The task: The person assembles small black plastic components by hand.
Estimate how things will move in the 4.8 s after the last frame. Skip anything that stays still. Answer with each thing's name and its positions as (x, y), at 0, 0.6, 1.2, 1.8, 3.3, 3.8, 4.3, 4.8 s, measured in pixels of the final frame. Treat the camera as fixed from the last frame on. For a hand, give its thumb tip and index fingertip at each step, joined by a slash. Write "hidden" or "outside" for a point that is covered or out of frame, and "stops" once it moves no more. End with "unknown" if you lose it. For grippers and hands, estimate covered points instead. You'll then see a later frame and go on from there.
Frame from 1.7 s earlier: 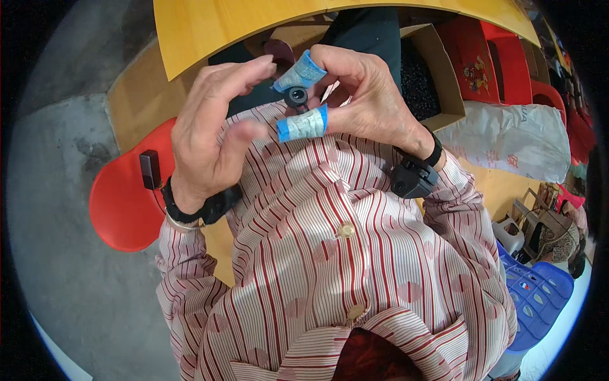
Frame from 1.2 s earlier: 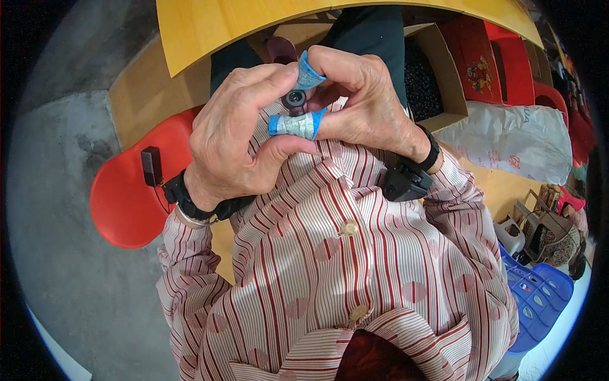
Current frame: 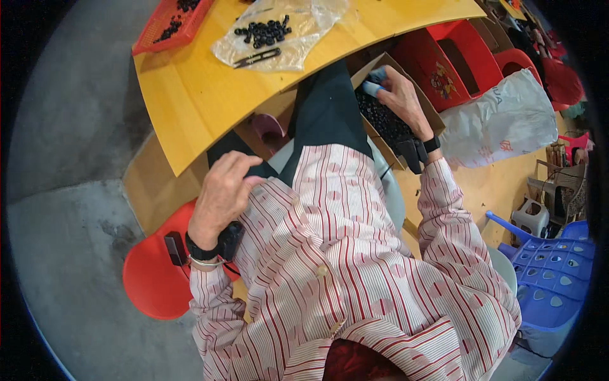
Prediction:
black plastic barrel piece: hidden hidden hidden (259, 56) (265, 84) stops
left hand: (257, 181)/(255, 163) (261, 141)/(261, 129) (248, 66)/(244, 66) (260, 60)/(259, 51) (268, 89)/(263, 80) stops
right hand: (379, 90)/(380, 78) (382, 98)/(381, 93) (346, 120)/(345, 115) (343, 121)/(340, 113) (314, 13)/(311, 2) (321, 19)/(317, 8) (310, 25)/(300, 10) (319, 28)/(307, 17)

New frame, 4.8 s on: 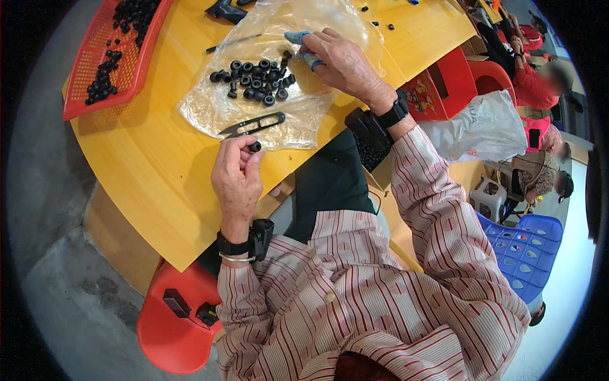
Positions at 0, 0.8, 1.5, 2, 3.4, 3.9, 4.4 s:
right hand: (317, 62)/(305, 47) (329, 54)/(333, 46) (295, 22)/(286, 10) (279, 18)/(271, 4) (324, 53)/(326, 39) (315, 32)/(299, 17) (304, 43)/(294, 21)

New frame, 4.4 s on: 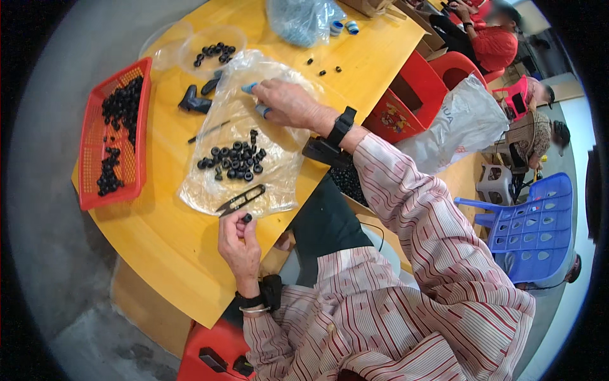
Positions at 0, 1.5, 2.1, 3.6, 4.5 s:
black plastic barrel piece: (246, 218) (253, 219) (260, 223) (262, 227) (241, 233)
left hand: (251, 221)/(245, 214) (257, 223)/(249, 216) (263, 226)/(257, 220) (265, 230)/(257, 222) (242, 237)/(241, 224)
right hand: (268, 111)/(254, 93) (263, 100)/(256, 93) (190, 23)/(189, 23) (200, 19)/(196, 12) (261, 229)/(239, 217)

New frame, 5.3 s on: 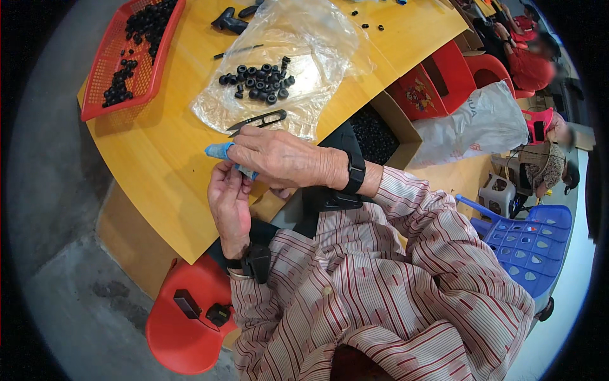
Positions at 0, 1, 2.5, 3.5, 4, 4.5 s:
black plastic barrel piece: hidden hidden (232, 154) (225, 166) (223, 180) (223, 182)
small metal spring: hidden (231, 163) (244, 144) (237, 159) (235, 173) (235, 175)
left hand: (232, 168)/(232, 159) (225, 166)/(229, 154) (233, 155)/(232, 145) (236, 161)/(241, 159) (233, 176)/(236, 173) (234, 179)/(235, 175)
right hand: (253, 175)/(235, 157) (257, 149)/(237, 134) (285, 136)/(280, 123) (273, 148)/(257, 135) (283, 128)/(263, 114) (283, 130)/(266, 117)

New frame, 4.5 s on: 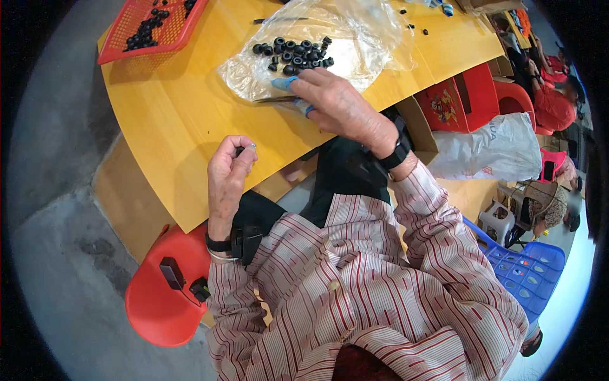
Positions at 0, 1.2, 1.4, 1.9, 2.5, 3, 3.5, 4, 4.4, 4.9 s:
black plastic barrel piece: (239, 150) hidden hidden hidden hidden hidden hidden (258, 144) (256, 147) (260, 151)
black thread snips: (285, 99) (240, 79) stops
small metal spring: (253, 146) (255, 134) (260, 137) hidden hidden (268, 136) (275, 136) (280, 135) (281, 137) (272, 150)
left hand: (251, 149)/(253, 146) (248, 134)/(255, 132) (252, 136)/(262, 134) (262, 139)/(271, 134) (269, 138)/(275, 139) (259, 135)/(267, 141) (265, 135)/(274, 141) (247, 143)/(263, 129) (250, 149)/(259, 132) (254, 154)/(262, 139)
right hand: (313, 109)/(299, 91) (275, 125)/(254, 104) (272, 135)/(252, 112) (287, 136)/(264, 123) (277, 137)/(270, 116) (285, 133)/(273, 112) (283, 139)/(273, 118) (291, 130)/(283, 108) (289, 132)/(282, 110) (289, 142)/(272, 121)

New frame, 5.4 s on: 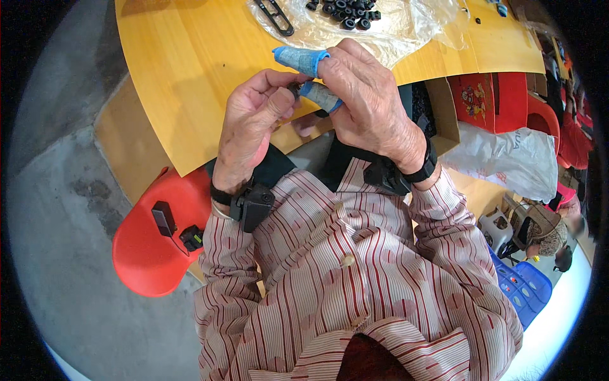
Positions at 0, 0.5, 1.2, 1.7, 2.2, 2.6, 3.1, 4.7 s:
black plastic barrel piece: (292, 91) (295, 86) (293, 93) (291, 90) (288, 83) (282, 71) (294, 100) (329, 146)
small metal spring: (298, 88) (295, 86) (293, 93) (291, 89) (288, 82) (284, 70) hidden hidden
small black plastic plunger: hidden hidden outside outside (363, 15) (347, 40) hidden (344, 166)
left hand: (287, 90)/(297, 79) (284, 82)/(302, 75) (290, 99)/(295, 83) (287, 95)/(294, 80) (286, 88)/(289, 74) (281, 77)/(282, 60) (296, 107)/(294, 83) (335, 159)/(327, 132)
right hand: (332, 96)/(313, 72) (342, 101)/(329, 75) (409, 28)/(410, 17) (393, 7)/outside (391, 6)/outside (367, 50)/(363, 25) (333, 131)/(337, 119) (348, 169)/(359, 153)

